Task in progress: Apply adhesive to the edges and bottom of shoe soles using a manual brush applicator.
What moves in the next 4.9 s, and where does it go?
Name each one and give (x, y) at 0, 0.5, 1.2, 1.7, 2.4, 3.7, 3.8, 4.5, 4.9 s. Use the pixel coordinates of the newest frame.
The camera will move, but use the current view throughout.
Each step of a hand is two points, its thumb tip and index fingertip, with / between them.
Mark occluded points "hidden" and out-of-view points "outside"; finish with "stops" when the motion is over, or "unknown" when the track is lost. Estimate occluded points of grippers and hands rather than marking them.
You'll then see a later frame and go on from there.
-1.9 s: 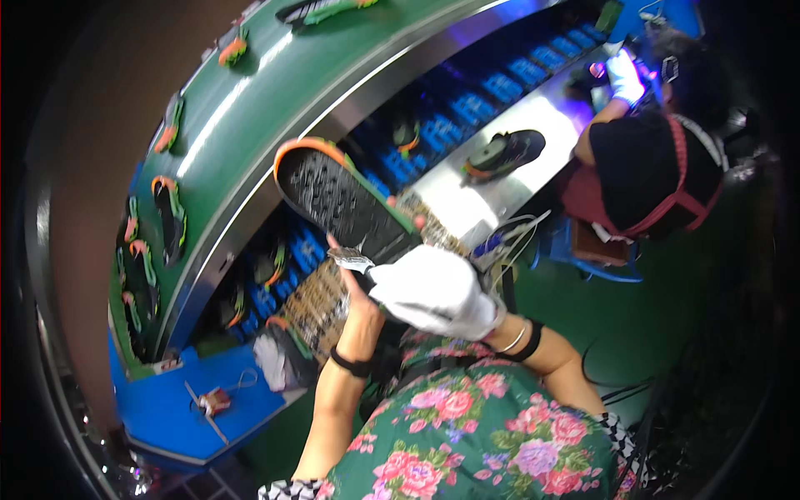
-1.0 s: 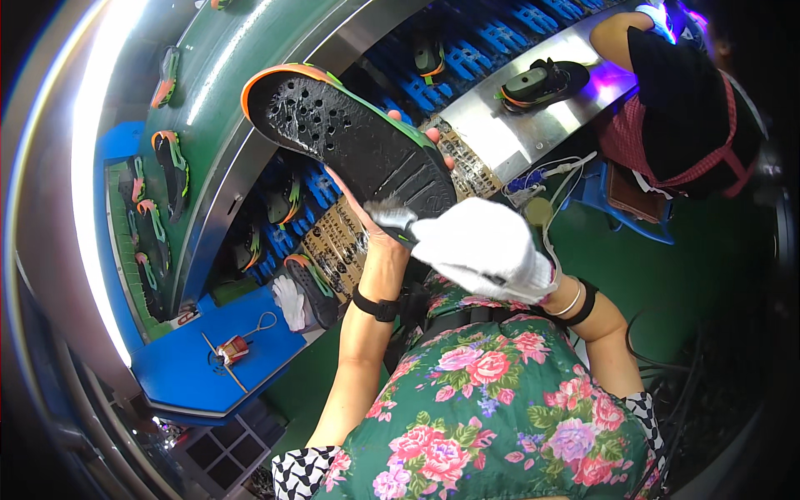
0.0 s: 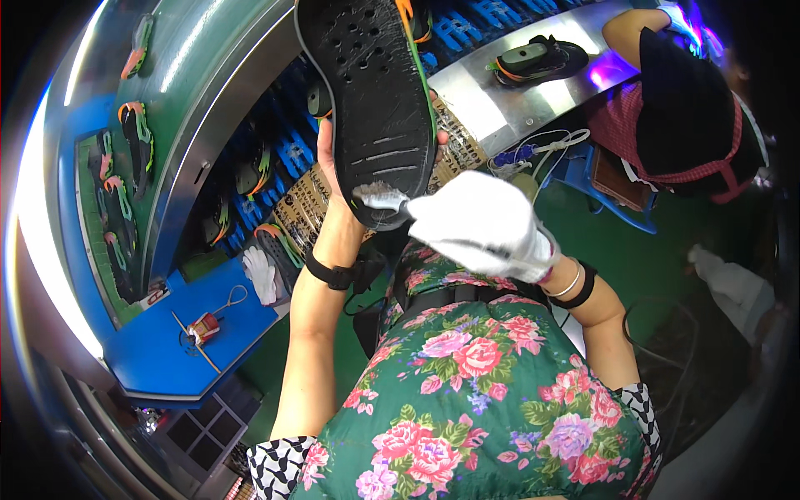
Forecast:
adhesive brush applicator: (410, 207) (410, 226) (424, 225) (413, 221) (487, 62) (517, 141) (519, 144) (539, 136) (603, 151)
black sole with orange and green trim: (372, 100) (420, 107) (450, 128) (432, 104) (428, 133) hidden hidden hidden hidden
black sole with orange and green trim: hidden hidden hidden hidden hidden hidden hidden outside (478, 83)
left hand: (303, 120)/(405, 83) (351, 109)/(401, 103) (391, 116)/(422, 124) (366, 101)/(408, 100) (377, 126)/(443, 125) outside outside (339, 31)/(304, 28) (486, 144)/(461, 134)
right hand: (431, 236)/(422, 222) (439, 258)/(420, 249) (458, 255)/(435, 244) (441, 237)/(435, 226) (497, 100)/(492, 83) (535, 149)/(526, 137) (538, 153)/(530, 139) (558, 145)/(554, 131) (618, 167)/(622, 151)

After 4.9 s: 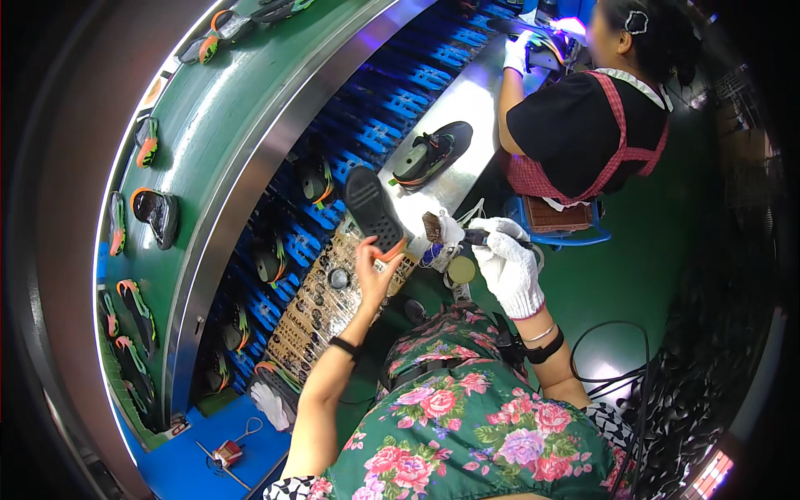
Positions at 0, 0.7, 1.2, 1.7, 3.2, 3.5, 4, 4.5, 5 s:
adhesive brush applicator: (472, 236) (461, 236) (459, 228) (455, 225) (439, 224) (446, 230) (427, 236) (424, 262) (408, 253)
black sole with orange and green trim: (374, 214) (394, 213) (392, 230) (431, 214) (446, 203) stops
black sole with orange and green trim: hidden hidden hidden hidden hidden hidden (275, 12) (261, 27) (213, 249)
left hand: (402, 257)/(380, 257) (424, 262)/(419, 252) (406, 286)/(398, 281) (422, 259)/(404, 254) (266, 54)/(273, 34) (265, 59)/(269, 41) (232, 111)/(239, 85) (236, 78)/(248, 60) (177, 321)/(165, 321)
right hand: (493, 242)/(489, 227) (479, 235)/(471, 222) (477, 226)/(469, 214) (472, 221)/(467, 213) (457, 221)/(451, 211) (461, 226)/(457, 217) (444, 234)/(437, 226) (442, 258)/(432, 249) (425, 250)/(417, 239)

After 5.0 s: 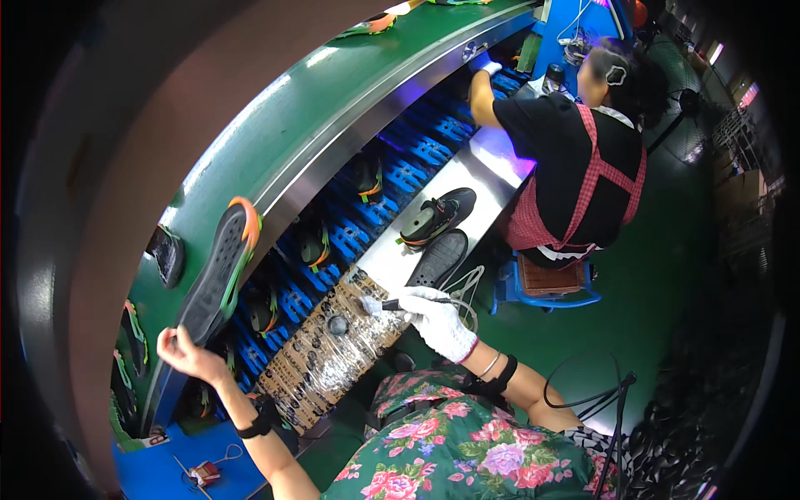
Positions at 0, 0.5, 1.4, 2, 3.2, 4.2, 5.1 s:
adhesive brush applicator: (391, 305) (356, 311) (331, 324) (301, 340) (307, 334) (322, 353) (340, 362)
black sole with orange and green trim: (220, 272) (337, 379) (321, 350) (327, 334) (317, 333) (291, 327) (280, 329)
left hand: (178, 329)/(167, 326) (282, 326)/(295, 317) (279, 353)/(342, 316) (297, 353)/(344, 316) (286, 350)/(317, 323) (263, 349)/(331, 322) (245, 348)/(304, 311)
right hand: (406, 303)/(400, 294) (379, 313)/(372, 310) (349, 331)/(342, 318) (341, 339)/(320, 323) (334, 366)/(312, 355) (344, 377)/(330, 370) (359, 378)/(351, 369)

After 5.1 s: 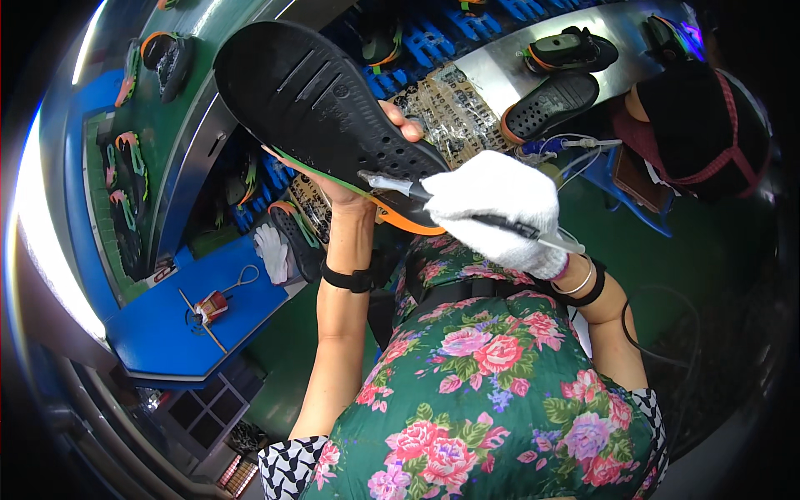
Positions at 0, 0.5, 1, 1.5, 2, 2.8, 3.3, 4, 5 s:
adhesive brush applicator: (421, 191) (420, 205) (428, 195) (429, 199) (431, 192) (416, 204) (429, 202) (448, 196) (445, 183)
black sole with orange and green trim: (335, 122) (328, 117) (322, 111) (317, 104) (303, 93) (315, 87) (319, 85) (316, 86) (326, 84)
left hand: (267, 156)/(374, 102) (259, 158)/(376, 103) (257, 143)/(371, 99) (263, 133)/(375, 101) (260, 117)/(371, 89) (247, 131)/(372, 76) (256, 128)/(377, 78) (255, 128)/(377, 80) (261, 111)/(387, 86)
right hand: (444, 223)/(440, 209) (446, 227)/(441, 216) (451, 219)/(448, 206) (451, 220)/(449, 206) (455, 219)/(451, 201) (443, 243)/(428, 232) (457, 241)/(439, 230) (470, 231)/(456, 219) (468, 222)/(459, 208)

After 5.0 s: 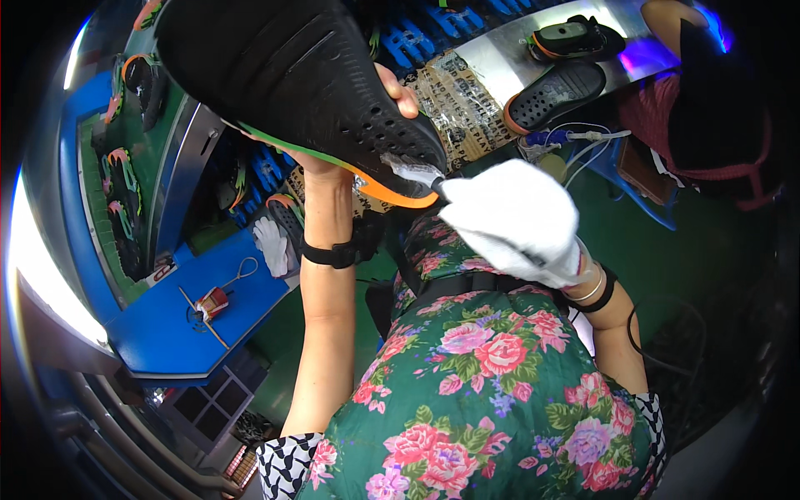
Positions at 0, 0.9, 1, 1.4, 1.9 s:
adhesive brush applicator: (441, 186) (426, 210) (428, 199) (451, 160) (447, 143)
black sole with orange and green trim: (312, 87) (423, 99) (428, 101) (407, 114) (426, 146)
left hand: (245, 120)/(378, 86) (332, 59)/(442, 76) (354, 56)/(447, 82) (331, 83)/(430, 84) (403, 149)/(427, 133)
right hand: (465, 226)/(456, 215) (458, 244)/(441, 237) (455, 229)/(435, 227) (470, 176)/(466, 158) (462, 165)/(453, 153)

